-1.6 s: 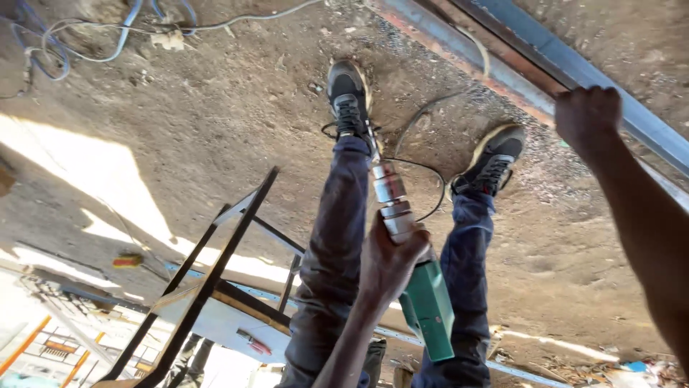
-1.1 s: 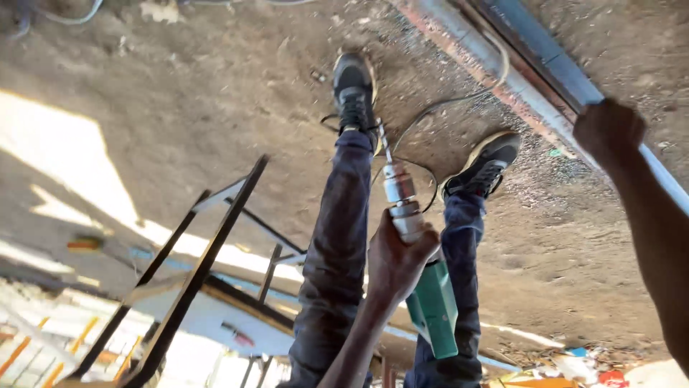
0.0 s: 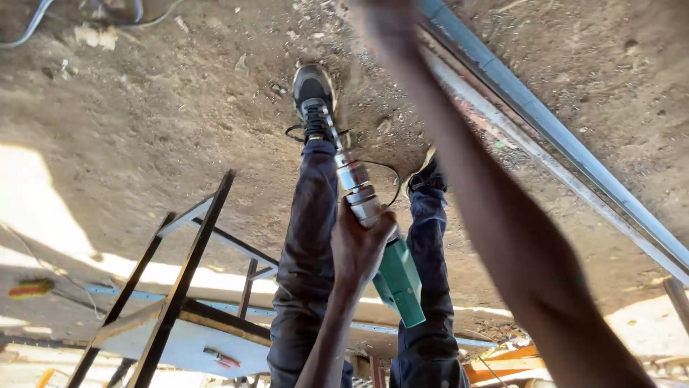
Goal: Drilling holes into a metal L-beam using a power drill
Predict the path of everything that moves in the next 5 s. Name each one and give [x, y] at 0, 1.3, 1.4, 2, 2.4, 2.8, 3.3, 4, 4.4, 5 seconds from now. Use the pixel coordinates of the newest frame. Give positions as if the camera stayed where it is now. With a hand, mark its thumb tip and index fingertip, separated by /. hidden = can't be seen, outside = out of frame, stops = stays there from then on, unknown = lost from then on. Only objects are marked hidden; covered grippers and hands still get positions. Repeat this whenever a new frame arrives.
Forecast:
green power drill: [384, 242] [383, 258] [381, 258] [387, 260] [408, 292] [457, 247] [435, 212] [425, 131] [423, 124] [426, 125]
grey drill power cord: hidden [353, 169] [375, 200] [399, 137] stops
left hand: [390, 217]/[376, 212] [392, 242]/[370, 227] [388, 242]/[370, 229] [398, 231]/[378, 217] [420, 234]/[415, 237] [501, 199]/[455, 197] [459, 162]/[413, 167] [470, 82]/[437, 101] [469, 77]/[441, 91] [466, 83]/[434, 97]

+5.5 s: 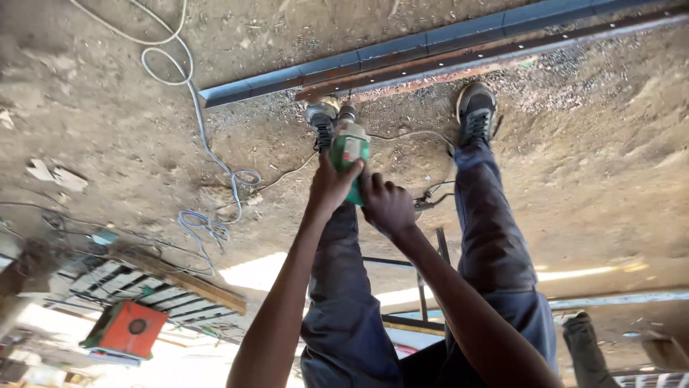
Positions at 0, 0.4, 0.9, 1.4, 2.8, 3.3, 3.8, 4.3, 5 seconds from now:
left hand: [359, 159]/[337, 154] [350, 157]/[343, 150] [354, 151]/[356, 146] [350, 152]/[356, 148] [344, 155]/[350, 153] stops
right hand: [366, 198]/[362, 165] [374, 193]/[367, 160] [374, 191]/[375, 152] [372, 193]/[369, 156] stops

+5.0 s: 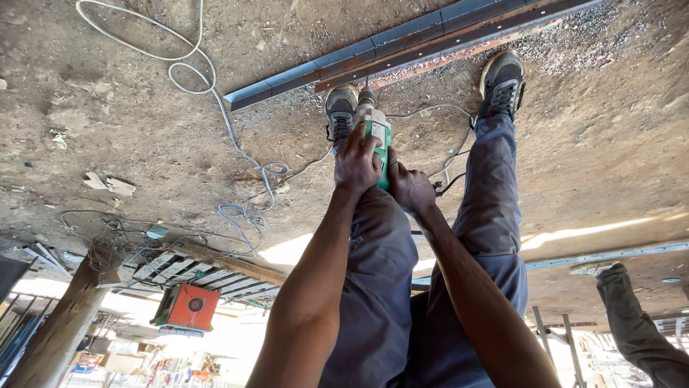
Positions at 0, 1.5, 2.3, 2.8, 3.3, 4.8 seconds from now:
green power drill: [375, 136] [375, 134] [376, 135] [376, 134] [373, 136] [376, 203]
left hand: [374, 148]/[379, 145] [374, 144]/[381, 141] [372, 142]/[379, 140] [372, 141]/[380, 139] [369, 139]/[377, 136] [394, 186]/[368, 167]
right hand: [393, 184]/[394, 146] [395, 182]/[394, 144] [394, 179]/[393, 145] [395, 177]/[393, 145] [395, 175]/[392, 141] [383, 249]/[391, 208]

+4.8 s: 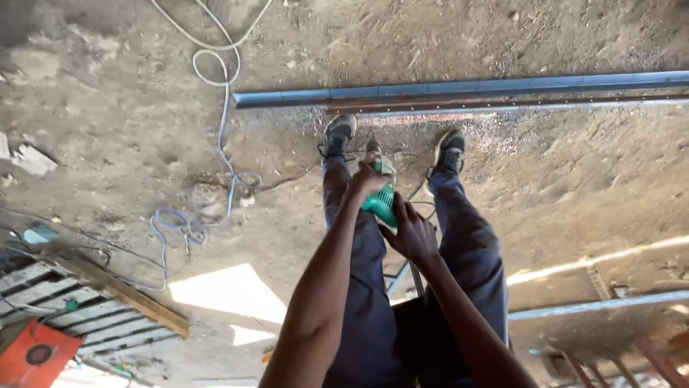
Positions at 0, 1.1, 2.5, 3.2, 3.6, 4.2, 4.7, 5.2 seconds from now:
green power drill: [379, 190] [355, 178] [335, 161] [335, 160] [330, 160] [331, 161] [331, 157] [329, 155]
left hand: [396, 177]/[370, 166] [365, 159]/[346, 160] [343, 151]/[327, 149] [341, 151]/[326, 150] [336, 153]/[323, 153] [336, 153]/[323, 153] [337, 150]/[324, 149] [333, 148]/[321, 138]
right hand: [382, 226]/[397, 189] [371, 204]/[367, 166] [351, 194]/[349, 157] [348, 193]/[348, 159] [345, 197]/[342, 163] [344, 195]/[342, 160] [343, 194]/[343, 159] [341, 186]/[338, 155]

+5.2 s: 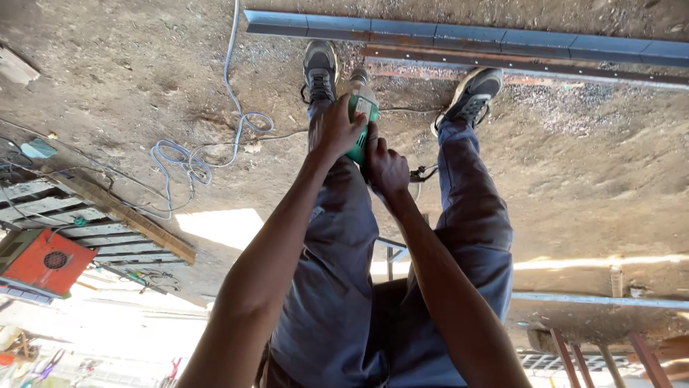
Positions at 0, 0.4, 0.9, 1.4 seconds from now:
left hand: [368, 112]/[354, 94] [354, 109]/[363, 108] [354, 123]/[358, 121] [368, 124]/[374, 119]
right hand: [370, 161]/[373, 122] [366, 157]/[369, 123] [363, 167]/[373, 134] [377, 165]/[384, 131]

